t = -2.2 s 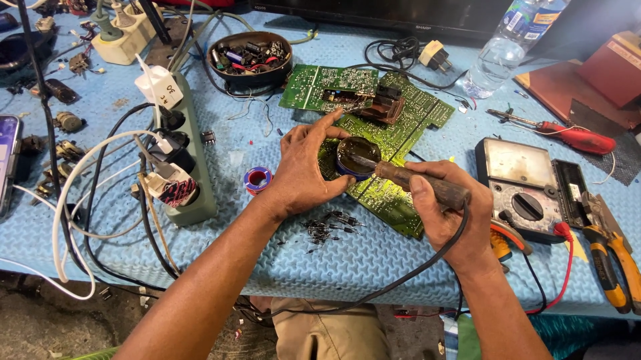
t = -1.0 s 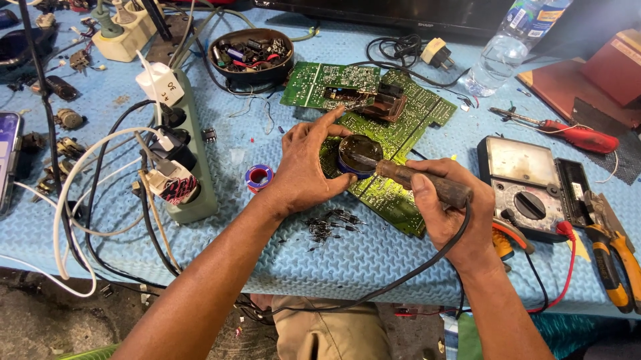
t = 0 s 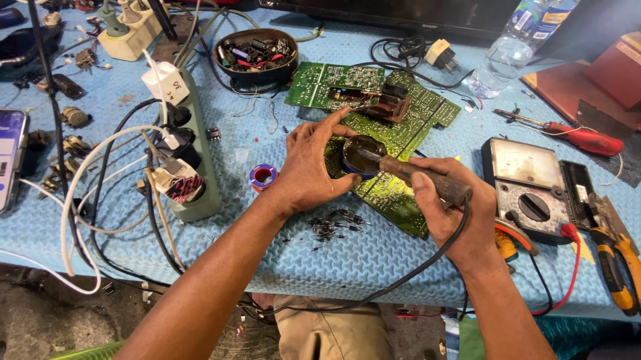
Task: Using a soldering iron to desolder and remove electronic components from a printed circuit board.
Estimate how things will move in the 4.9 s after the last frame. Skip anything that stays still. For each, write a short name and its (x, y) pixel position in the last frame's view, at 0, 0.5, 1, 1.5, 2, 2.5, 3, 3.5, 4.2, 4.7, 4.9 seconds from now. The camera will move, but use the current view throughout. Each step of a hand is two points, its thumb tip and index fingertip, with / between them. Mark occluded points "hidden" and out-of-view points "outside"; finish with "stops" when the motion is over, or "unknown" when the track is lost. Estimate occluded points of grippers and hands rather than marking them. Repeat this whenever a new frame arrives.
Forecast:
right hand: (418, 174)/(417, 168) (419, 178)/(417, 162) (421, 171)/(419, 165) (419, 174)/(417, 168) (419, 173)/(416, 168) (426, 175)/(416, 170) (435, 173)/(429, 166) stops

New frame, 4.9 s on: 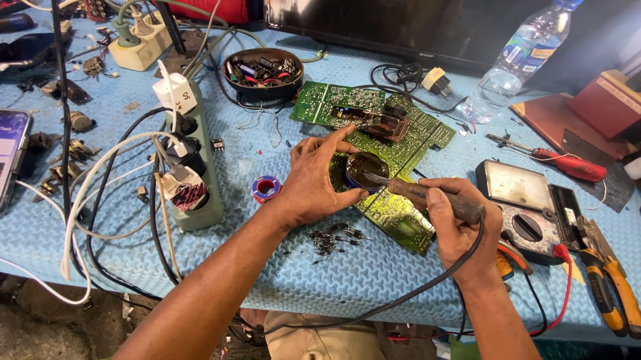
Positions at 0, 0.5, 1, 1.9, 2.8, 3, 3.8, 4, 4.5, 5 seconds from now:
soldering iron with brown handle: (421, 197) (427, 193) (422, 199) (421, 195) (425, 194) (426, 194) (439, 192) (435, 191) (430, 180) (428, 197)
right hand: (435, 193)/(426, 187) (447, 191)/(434, 185) (431, 196)/(423, 185) (435, 190)/(425, 185) (436, 190)/(428, 185) (436, 189)/(429, 186) (458, 197)/(450, 185) (452, 191)/(442, 186) (428, 202)/(441, 173) (433, 207)/(443, 188)

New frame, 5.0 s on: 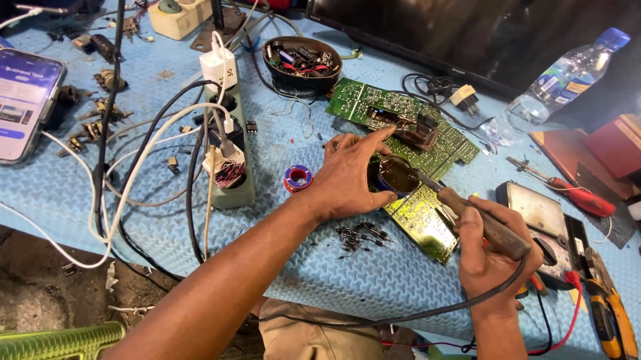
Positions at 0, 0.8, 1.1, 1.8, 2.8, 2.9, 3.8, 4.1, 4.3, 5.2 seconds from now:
soldering iron with brown handle: (463, 209) (458, 213) (465, 211) (462, 210) (466, 211) (465, 211) (455, 212) (451, 209) stops
right hand: (468, 219)/(478, 203) (459, 212)/(462, 205) (469, 212)/(471, 203) (462, 211)/(470, 202) (470, 216)/(476, 206) (469, 216)/(477, 207) (457, 213)/(460, 206) (449, 211)/(457, 201) stops

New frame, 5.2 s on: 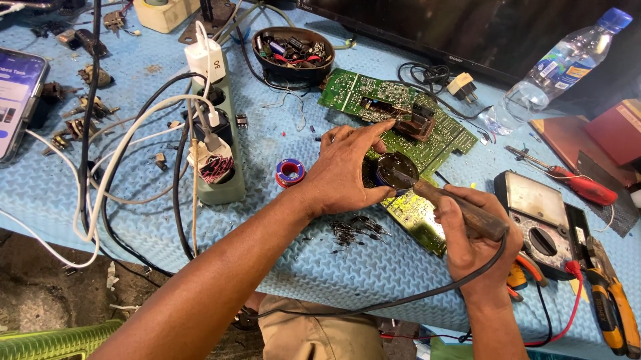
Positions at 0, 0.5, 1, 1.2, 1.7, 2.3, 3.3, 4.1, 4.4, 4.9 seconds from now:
soldering iron with brown handle: (446, 202) (443, 203) (449, 202) (449, 202) (453, 200) (452, 201) (453, 204) (463, 205) (466, 205) (472, 202)
right hand: (442, 199)/(449, 192) (442, 207)/(446, 194) (447, 204)/(451, 194) (449, 204)/(451, 191) (454, 205)/(458, 191) (453, 202)/(455, 191) (455, 203)/(456, 194) (469, 206)/(468, 195) (473, 209)/(474, 196) (477, 200)/(477, 194)

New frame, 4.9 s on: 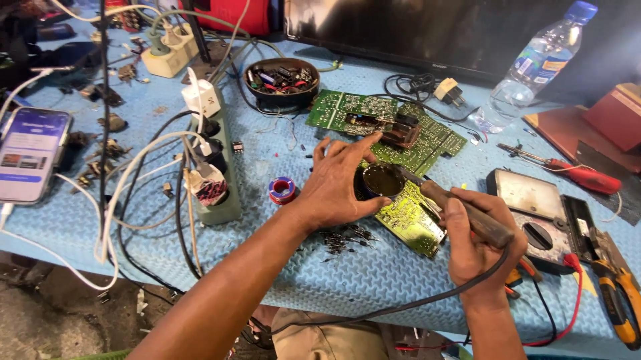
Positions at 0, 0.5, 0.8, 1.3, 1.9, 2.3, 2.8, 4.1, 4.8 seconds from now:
soldering iron with brown handle: (450, 203) (447, 206) (453, 198) (459, 196) (471, 193) (469, 194) (466, 192) (439, 177) (428, 181)
round blue tin of flux: (383, 182) (387, 182) (384, 182) (383, 177) (314, 137) (288, 132) (284, 141) (274, 135) (274, 135)
left hand: (382, 203)/(379, 134) (387, 203)/(379, 132) (390, 203)/(381, 132) (385, 196)/(376, 123) (327, 149)/(287, 89) (304, 139)/(254, 96) (299, 144)/(251, 106) (337, 152)/(341, 137) (336, 153)/(337, 145)
right hand: (453, 200)/(454, 195) (447, 201)/(448, 195) (458, 206)/(464, 192) (467, 211)/(475, 190) (485, 203)/(483, 189) (477, 204)/(481, 190) (474, 203)/(477, 187) (423, 212)/(422, 201) (421, 214)/(405, 205)

